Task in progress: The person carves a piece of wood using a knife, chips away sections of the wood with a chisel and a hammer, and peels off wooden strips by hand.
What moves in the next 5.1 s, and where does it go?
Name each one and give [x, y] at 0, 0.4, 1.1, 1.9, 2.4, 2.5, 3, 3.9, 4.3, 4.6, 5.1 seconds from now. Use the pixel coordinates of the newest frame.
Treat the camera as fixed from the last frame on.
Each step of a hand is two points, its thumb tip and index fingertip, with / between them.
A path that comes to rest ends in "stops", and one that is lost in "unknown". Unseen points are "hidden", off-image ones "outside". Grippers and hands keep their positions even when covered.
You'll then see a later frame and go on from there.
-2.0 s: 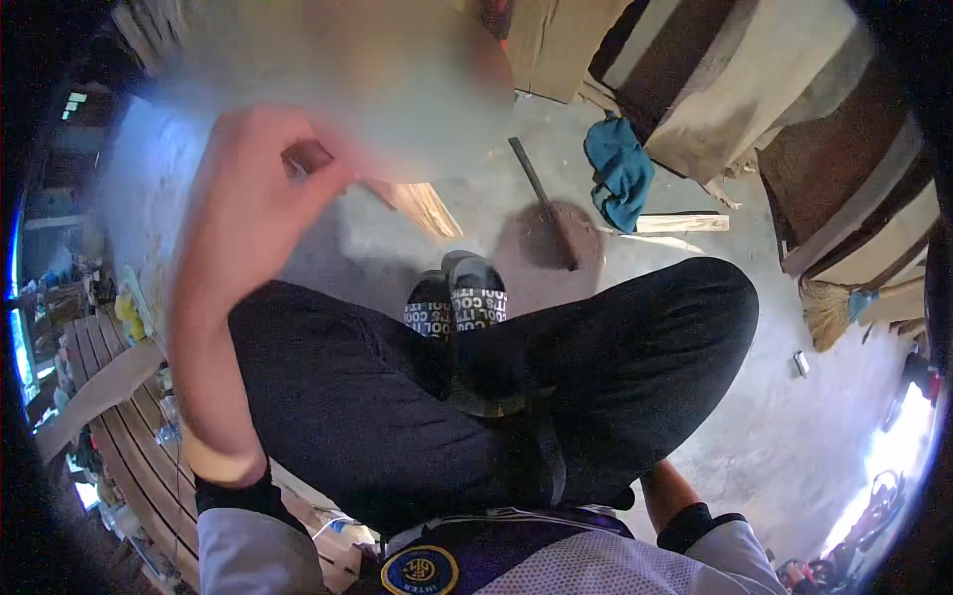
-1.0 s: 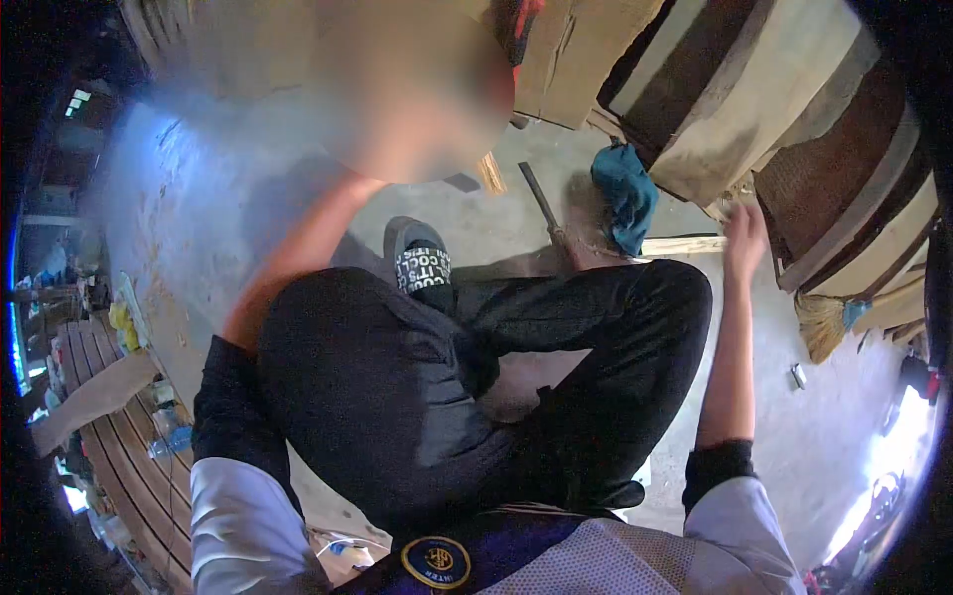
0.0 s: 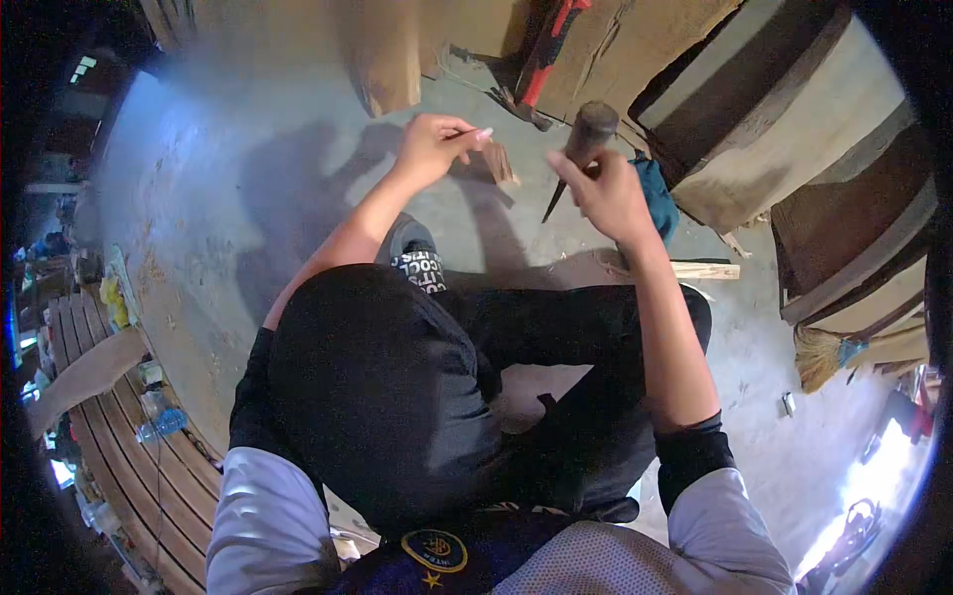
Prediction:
wooden-handled chisel: [578, 155] [584, 84] [513, 42] [469, 46] [459, 63] [462, 76] [454, 80] [461, 61] [451, 54] stops
left hand: [486, 136]/[479, 142] [476, 123]/[480, 131] [473, 124]/[477, 126] [451, 108]/[459, 117] [468, 94]/[476, 54] [460, 80]/[478, 23] outside outside/[471, 6] outside/[453, 6] outside/[451, 4] outside/[459, 6]
right hand: [553, 165]/[572, 174] [576, 83]/[600, 112] [506, 29]/[542, 42] [446, 43]/[490, 36] [430, 36]/[477, 27] [436, 41]/[481, 35] [429, 53]/[475, 44] [501, 78]/[520, 43] [648, 147]/[690, 31] unknown

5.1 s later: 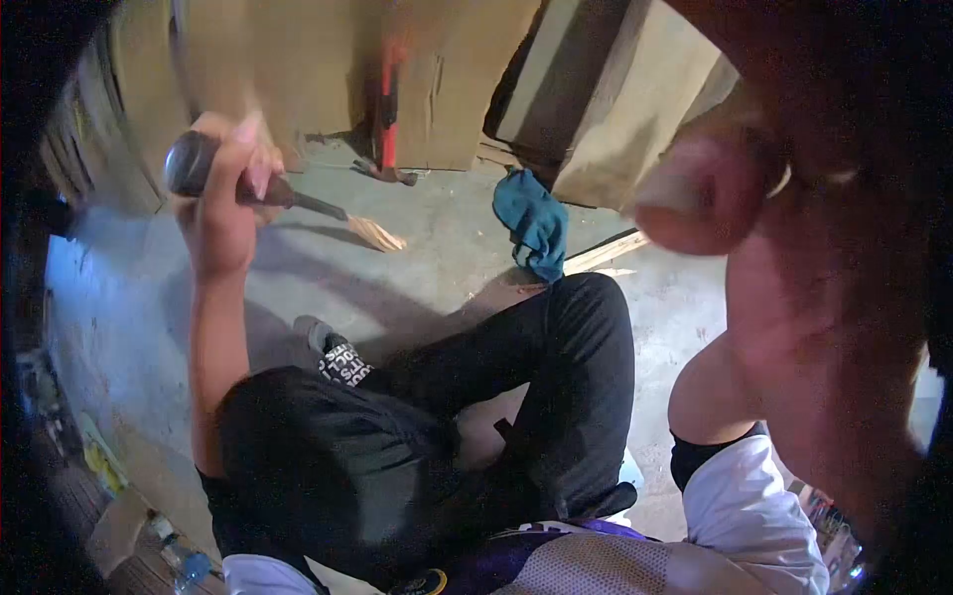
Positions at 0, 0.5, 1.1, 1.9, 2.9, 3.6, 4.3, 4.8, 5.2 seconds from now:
wooden-handled chisel: [268, 189] [272, 187] [283, 188] [286, 168] [279, 164] [272, 172] [262, 172] [264, 175] [245, 179]
red-handled claw hammer: [389, 116] [389, 116] [389, 116] [389, 116] [389, 116] [389, 116] [390, 116] [432, 117] [473, 225]
left hand: [248, 121]/[238, 165] [246, 130]/[234, 161] [244, 127]/[235, 159] [224, 120]/[217, 151] [225, 113]/[216, 146] [216, 119]/[212, 152] [227, 107]/[220, 142] [232, 110]/[224, 146] [243, 102]/[230, 146]

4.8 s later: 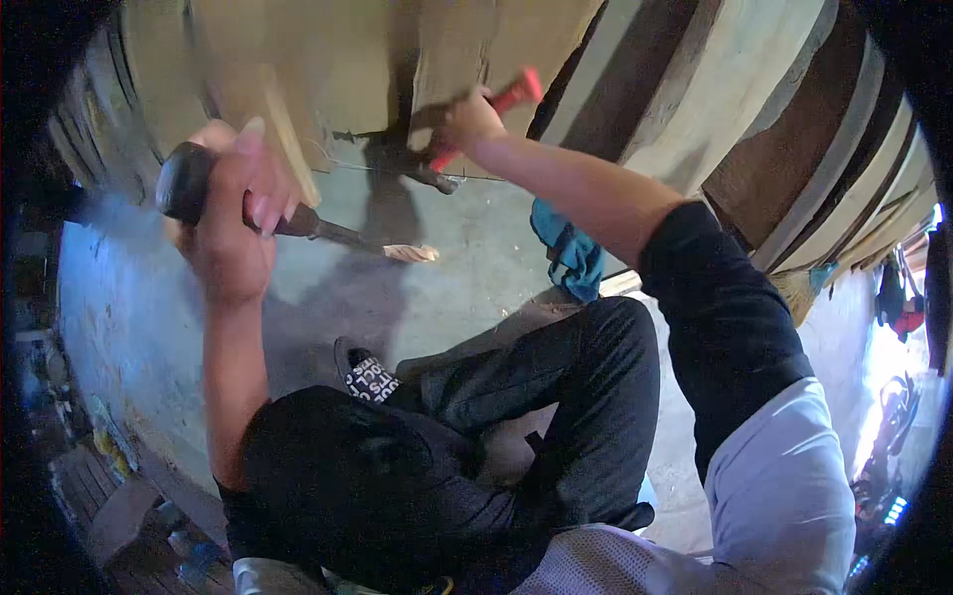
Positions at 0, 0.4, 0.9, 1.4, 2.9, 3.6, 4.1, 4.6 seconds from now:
wooden-handled chisel: [292, 220] [269, 235] [256, 207] [260, 206] [262, 216] [270, 207] [263, 213] [242, 215]
red-handled claw hammer: [474, 125] [510, 242] [618, 106] [509, 92] [432, 144] [661, 63] [486, 127] [500, 212]
left hand: [246, 139]/[238, 183] [258, 134]/[246, 191] [287, 122]/[282, 180] [291, 124]/[282, 163] [284, 132]/[281, 190] [296, 136]/[287, 183] [293, 140]/[290, 185] [256, 167]/[258, 196]
right hand: [464, 132]/[469, 130] [509, 264]/[518, 264] [705, 252]/[665, 206] [701, 419]/[722, 303] outside/[744, 271] [792, 588]/[793, 278] [716, 548]/[759, 290] [588, 317]/[587, 307]

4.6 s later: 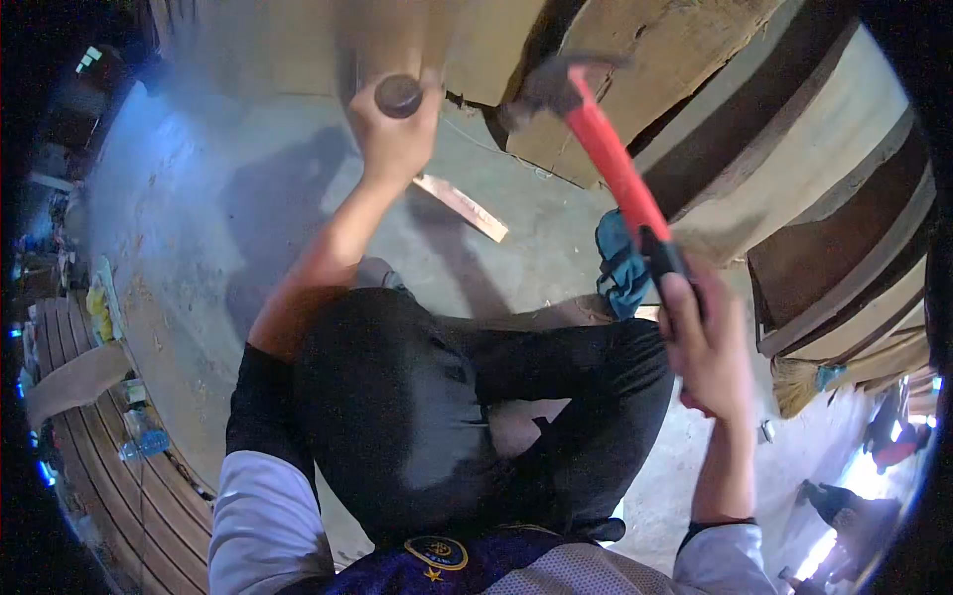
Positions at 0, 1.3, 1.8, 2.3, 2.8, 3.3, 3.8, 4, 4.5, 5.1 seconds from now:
wooden-handled chisel: [399, 107] [445, 174] [449, 173] [436, 183] [457, 192] [463, 208] [469, 201] [469, 201] [467, 203] [461, 206]
red-handled claw hammer: [625, 186] [527, 259] [530, 261] [530, 261] [530, 260] [543, 275] [553, 234] [530, 245] [549, 248] [557, 239]
left hand: [433, 75]/[419, 99] [475, 161]/[462, 174] [479, 163]/[465, 173] [464, 168]/[456, 179] [487, 180]/[476, 188] [496, 194]/[483, 206] [498, 191]/[483, 203] [505, 193]/[486, 202] [494, 195]/[486, 205] [495, 198]/[482, 213]
right hand: [672, 276]/[665, 277] [537, 290]/[546, 286] [540, 290]/[547, 288] [540, 292]/[549, 287] [539, 292]/[549, 287] [544, 290]/[540, 309] [579, 332]/[596, 314] [568, 341]/[592, 330] [582, 348]/[607, 348] [588, 351]/[612, 344]

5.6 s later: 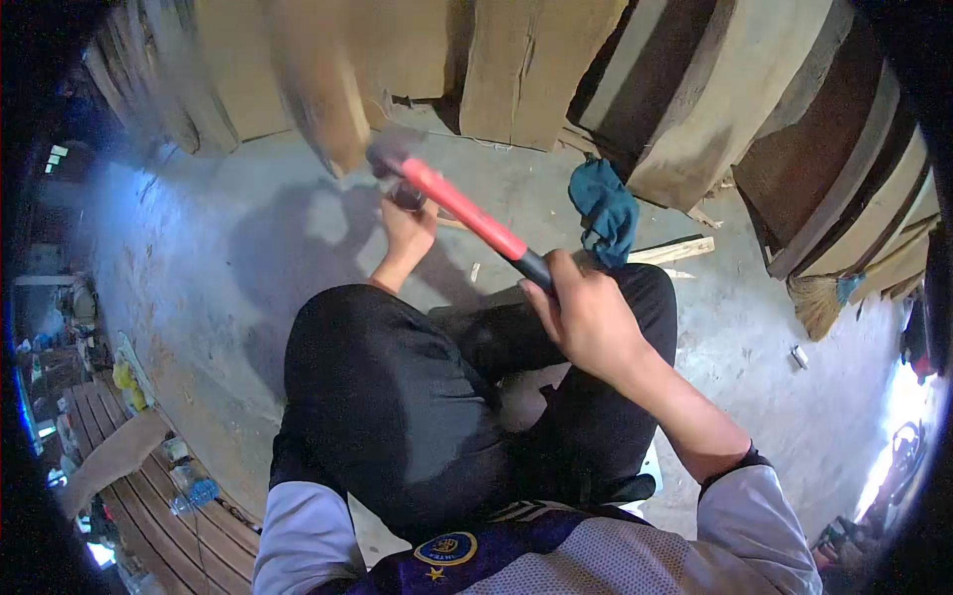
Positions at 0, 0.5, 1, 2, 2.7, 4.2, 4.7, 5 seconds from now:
wooden-handled chisel: [408, 198] [408, 199] [407, 199] [408, 204] [403, 208] [377, 215] [355, 221] [364, 218]
red-handled claw hammer: [474, 219] [456, 199] [453, 196] [497, 249] stops
left hand: [438, 181]/[429, 193] [439, 182]/[427, 195] [436, 185]/[426, 197] [438, 189]/[431, 204] [435, 199]/[424, 210] [355, 185]/[356, 195] [308, 197]/[314, 212] [340, 186]/[338, 200]
right hand: [526, 288]/[557, 278] [532, 283]/[567, 272] [523, 281]/[553, 265] [515, 288]/[533, 298] [519, 287]/[537, 293] stops

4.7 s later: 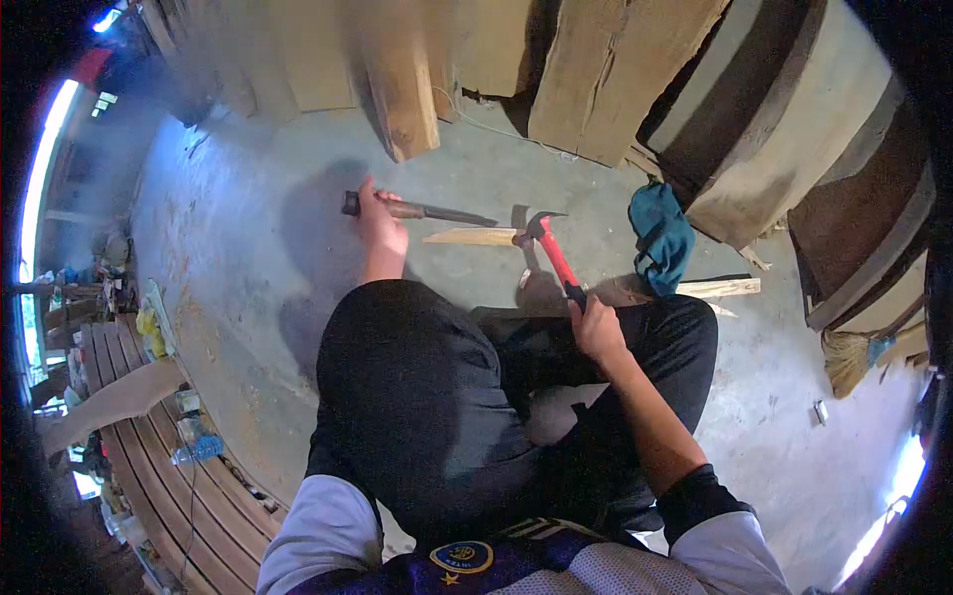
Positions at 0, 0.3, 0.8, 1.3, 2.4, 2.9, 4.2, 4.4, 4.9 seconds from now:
wooden-handled chisel: [414, 210] [425, 208] [438, 211] [447, 208] [449, 212] [452, 215] [460, 218] stops
left hand: [368, 178]/[373, 193] [405, 172]/[401, 186] [427, 171]/[427, 188] [452, 175]/[444, 188] [475, 198]/[467, 213] [470, 198]/[464, 211] [483, 206]/[475, 221] [484, 208]/[476, 224] [491, 214]/[479, 228]

